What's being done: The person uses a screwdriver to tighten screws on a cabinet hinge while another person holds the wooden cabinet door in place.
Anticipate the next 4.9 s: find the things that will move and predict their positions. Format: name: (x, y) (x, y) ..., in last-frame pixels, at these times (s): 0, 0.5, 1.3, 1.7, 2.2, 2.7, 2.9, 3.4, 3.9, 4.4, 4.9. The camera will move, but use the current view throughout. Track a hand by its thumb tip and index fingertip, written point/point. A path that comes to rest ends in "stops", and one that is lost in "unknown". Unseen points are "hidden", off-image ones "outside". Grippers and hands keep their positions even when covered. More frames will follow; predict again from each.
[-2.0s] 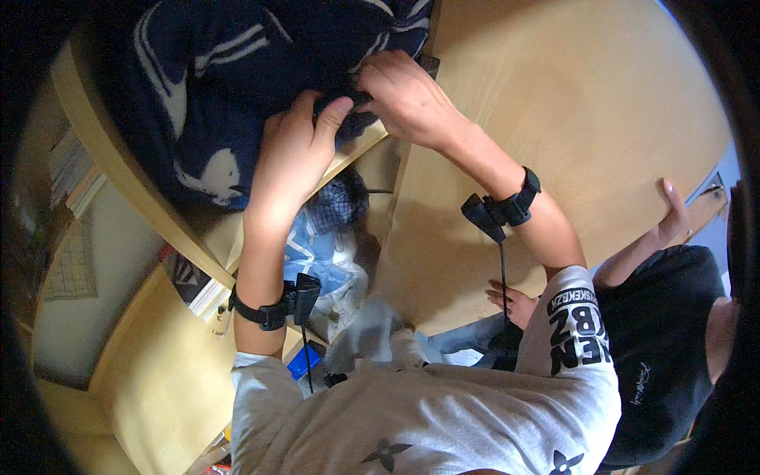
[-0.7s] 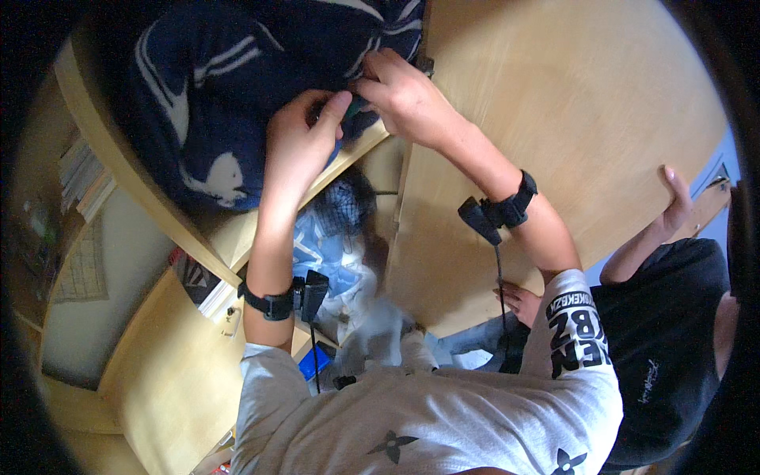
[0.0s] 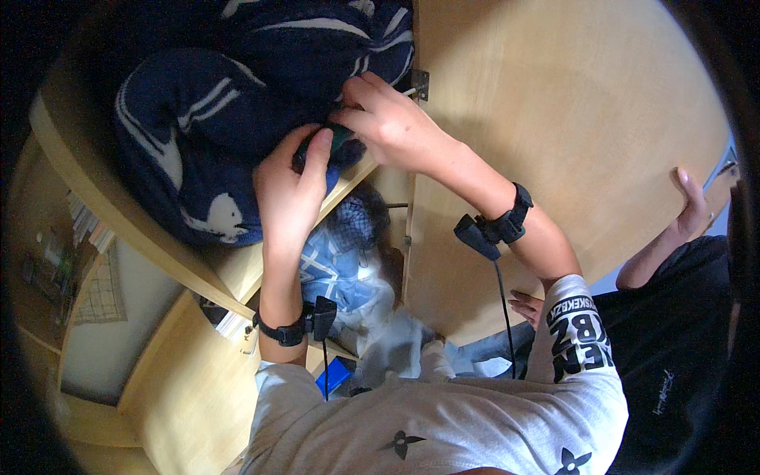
green-handled screwdriver: (340, 134) (339, 136) (331, 129) (319, 151) (329, 140) (340, 134) (341, 135) (351, 124) (349, 117) (338, 144) (329, 133)
left hand: (326, 134)/(318, 134) (326, 136)/(318, 133) (334, 136)/(316, 121) (334, 156)/(303, 133) (325, 150)/(310, 136) (325, 151)/(319, 122) (334, 155)/(322, 133) (334, 149)/(316, 126) (332, 147)/(322, 143) (335, 150)/(330, 128) (317, 134)/(311, 126)
right hand: (358, 126)/(342, 114) (358, 128)/(344, 117) (345, 160)/(348, 140) (329, 146)/(330, 133) (346, 150)/(326, 133) (365, 134)/(348, 115) (371, 127)/(355, 113) (391, 116)/(377, 104) (394, 114)/(381, 98) (367, 148)/(349, 105) (356, 129)/(351, 112)

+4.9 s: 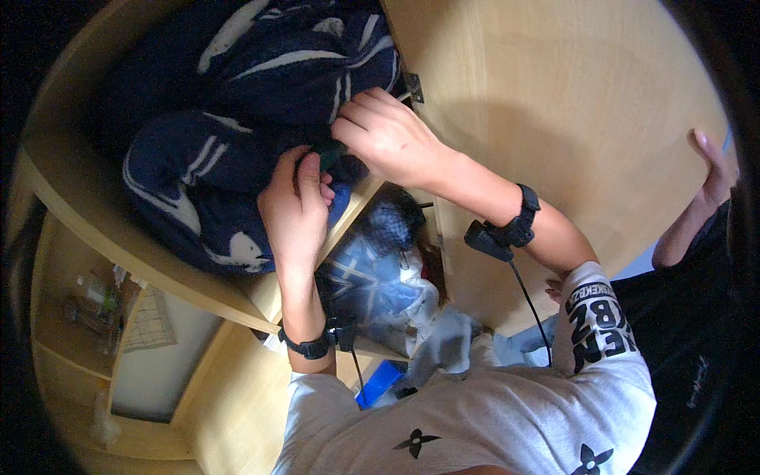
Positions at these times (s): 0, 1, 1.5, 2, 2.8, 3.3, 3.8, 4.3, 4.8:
green-handled screwdriver: (331, 151) (325, 145) (311, 156) (313, 179) (309, 164) (409, 242) (470, 293) (503, 322) (451, 310)
left hand: (319, 155)/(314, 147) (307, 155)/(303, 149) (307, 165)/(297, 140) (300, 170)/(313, 182) (284, 186)/(302, 130) (223, 288)/(192, 258) (279, 377)/(282, 375) (294, 365)/(292, 361) (292, 368)/(291, 371)
right hand: (357, 142)/(347, 128) (348, 140)/(335, 126) (336, 171)/(315, 142) (339, 171)/(314, 143) (328, 188)/(310, 167) (336, 158)/(303, 134) (377, 313)/(347, 279) (502, 332)/(488, 322) (459, 316)/(450, 304)

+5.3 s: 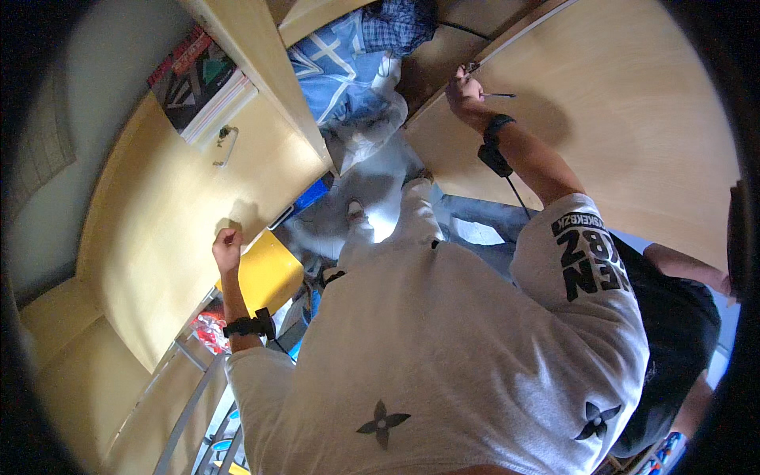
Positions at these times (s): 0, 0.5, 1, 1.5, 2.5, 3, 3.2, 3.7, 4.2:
green-handled screwdriver: (482, 95) (492, 107) (496, 102) (502, 104) (497, 102) (502, 105) (499, 107) (500, 109) (462, 128)
left hand: (239, 231)/(237, 232) (270, 224)/(269, 222) (269, 218)/(269, 220) (270, 218)/(270, 218) (270, 216)/(270, 217) (270, 216)/(270, 217) (280, 213)/(279, 213) (317, 210)/(317, 206) (416, 142)/(422, 142)
right hand: (467, 97)/(457, 81) (473, 104)/(468, 82) (475, 97)/(470, 79) (481, 105)/(472, 71) (476, 102)/(467, 71) (482, 106)/(472, 73) (478, 104)/(473, 79) (480, 109)/(473, 84) (456, 123)/(470, 113)

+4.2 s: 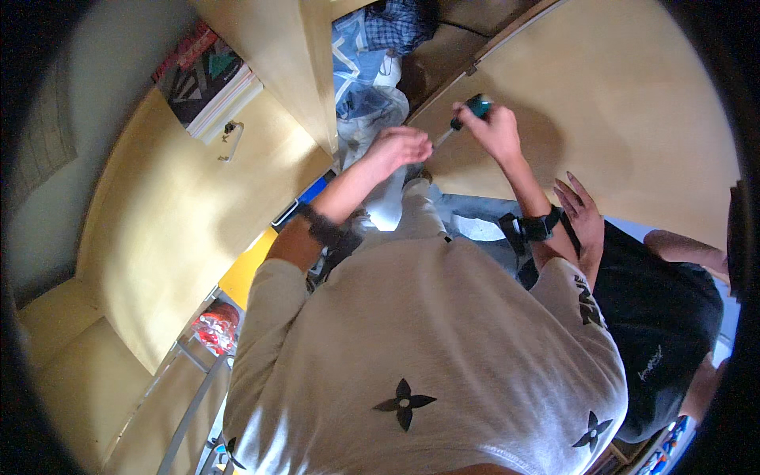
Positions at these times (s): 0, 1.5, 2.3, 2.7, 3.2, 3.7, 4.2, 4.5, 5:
green-handled screwdriver: (461, 120) (452, 127) (443, 115) (444, 116) (442, 113) (438, 116) (434, 110) stops
left hand: (416, 135)/(422, 136) (453, 80)/(458, 83) (458, 74)/(462, 79) (459, 75)/(463, 81) (457, 72)/(461, 78) (458, 75)/(462, 81) (460, 74)/(460, 78) (447, 91)/(440, 110) (445, 107)/(442, 113)
right hand: (455, 115)/(468, 106) (455, 133)/(449, 131) (440, 118)/(436, 115) (439, 120)/(435, 116) (439, 119)/(435, 113) (432, 119)/(431, 116) (416, 125)/(420, 126) (432, 124)/(424, 118) (426, 120)/(422, 115)

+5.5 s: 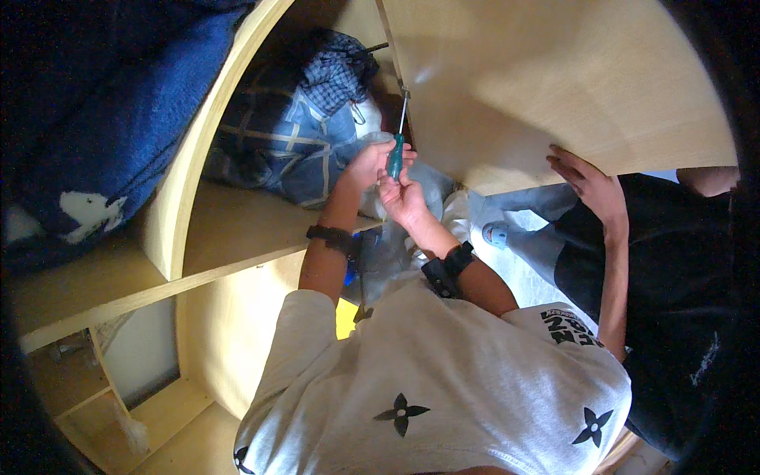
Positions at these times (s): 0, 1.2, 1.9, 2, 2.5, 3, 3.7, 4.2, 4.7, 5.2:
left hand: (400, 140)/(402, 147) (393, 108)/(398, 105) (398, 108)/(396, 95) (397, 107)/(396, 96) (398, 109)/(399, 97) (396, 106)/(397, 95) (390, 142)/(394, 144) (393, 122)/(395, 119) (397, 120)/(395, 99) (395, 119)/(394, 97)
right hand: (396, 167)/(387, 165) (399, 173)/(390, 177) (392, 171)/(389, 176) (390, 170)/(386, 175) (388, 171)/(383, 176) (382, 169)/(381, 171) (385, 161)/(379, 160) (386, 167)/(386, 170) (380, 171)/(381, 173) (377, 169)/(378, 171)

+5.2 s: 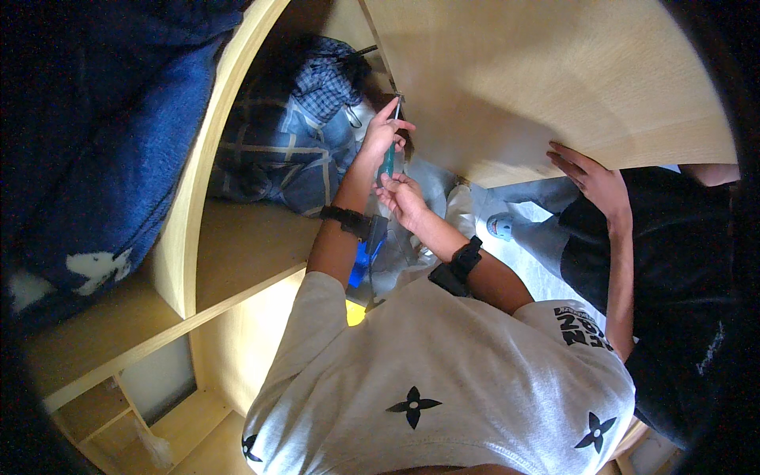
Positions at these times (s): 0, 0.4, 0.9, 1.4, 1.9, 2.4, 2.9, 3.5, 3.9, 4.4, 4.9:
left hand: (398, 122)/(396, 100) (397, 121)/(396, 99) (399, 117)/(402, 98) (398, 112)/(403, 104) (397, 117)/(404, 99) (397, 119)/(396, 98) (397, 117)/(395, 98) (393, 151)/(395, 156) (394, 150)/(403, 154) (395, 147)/(402, 150) (388, 149)/(377, 147)

